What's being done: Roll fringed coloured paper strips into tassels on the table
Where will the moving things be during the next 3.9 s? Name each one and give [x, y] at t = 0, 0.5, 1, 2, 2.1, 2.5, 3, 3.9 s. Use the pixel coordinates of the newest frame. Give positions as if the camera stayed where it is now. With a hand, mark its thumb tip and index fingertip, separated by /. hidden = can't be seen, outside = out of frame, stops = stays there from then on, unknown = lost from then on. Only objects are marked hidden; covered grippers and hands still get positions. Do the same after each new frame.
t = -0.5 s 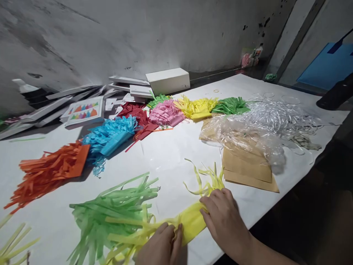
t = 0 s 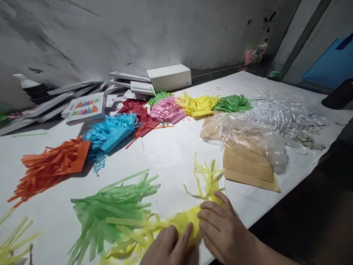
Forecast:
yellow fringed paper strip: [185, 222] [187, 222] [190, 218] [188, 217] [190, 219] [193, 223] [191, 222] [194, 228]
right hand: [200, 228]/[196, 228] [205, 216]/[206, 222] [193, 230]/[195, 217] [195, 221]/[195, 220] [199, 217]/[197, 221] [206, 213]/[206, 221] [201, 223]/[204, 228] [204, 215]/[204, 221]

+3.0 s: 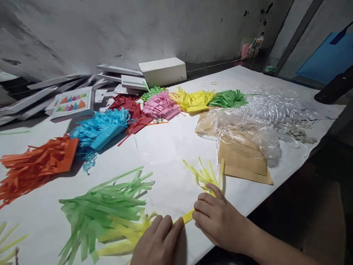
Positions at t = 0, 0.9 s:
left hand: [173, 228]/[182, 221] [173, 228]/[177, 232]
right hand: [196, 218]/[198, 222] [199, 211]/[199, 216]

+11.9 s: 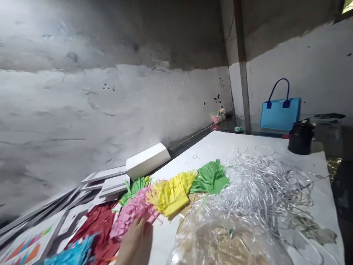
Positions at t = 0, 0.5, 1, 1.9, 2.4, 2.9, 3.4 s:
stack of pink fringed paper: [135, 212] [124, 247] outside outside outside outside outside

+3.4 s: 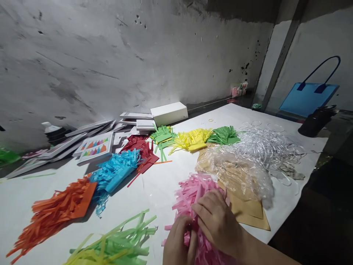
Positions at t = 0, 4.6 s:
stack of pink fringed paper: [199, 210] [167, 154]
right hand: [199, 214]/[189, 211] outside/[193, 264]

